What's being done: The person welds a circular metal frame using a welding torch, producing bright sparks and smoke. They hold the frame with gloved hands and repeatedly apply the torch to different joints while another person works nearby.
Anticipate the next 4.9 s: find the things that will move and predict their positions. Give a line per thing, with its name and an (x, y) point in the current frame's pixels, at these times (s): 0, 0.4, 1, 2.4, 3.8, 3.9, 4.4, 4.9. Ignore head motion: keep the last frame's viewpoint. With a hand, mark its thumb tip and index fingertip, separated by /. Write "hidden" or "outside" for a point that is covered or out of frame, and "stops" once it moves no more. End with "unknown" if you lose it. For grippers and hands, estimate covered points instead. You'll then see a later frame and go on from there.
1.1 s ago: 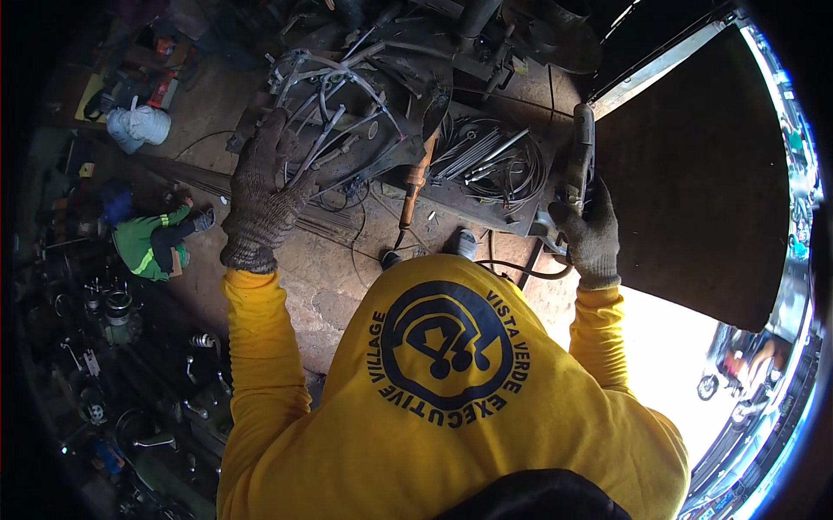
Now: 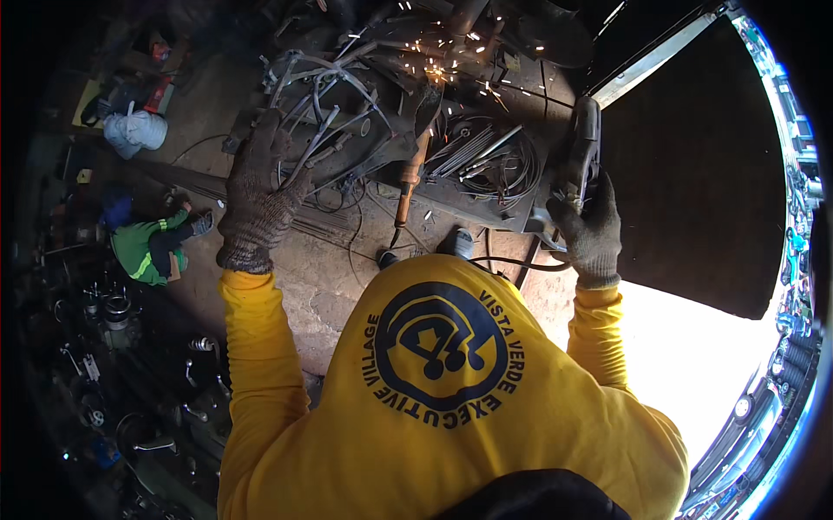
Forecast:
circular metal rod frame: (327, 109) (328, 107) (336, 117) (330, 125) (332, 124) (333, 122) stops
welding torch (electrode holder with rod): (583, 153) (583, 153) (605, 222) (588, 216) (594, 218) (589, 218) (579, 224) (573, 229)
left hand: (307, 175)/(279, 111) (304, 168)/(278, 108) (314, 169)/(281, 122) (324, 183)/(287, 137) (327, 187)/(290, 136) (327, 188)/(290, 136) (314, 183)/(289, 138) (333, 180)/(299, 133)
right hand: (553, 203)/(584, 167) (557, 203)/(589, 166) (564, 280)/(598, 224) (566, 268)/(574, 233) (567, 268)/(573, 235) (557, 273)/(578, 230) (540, 284)/(580, 234) (536, 284)/(574, 232)

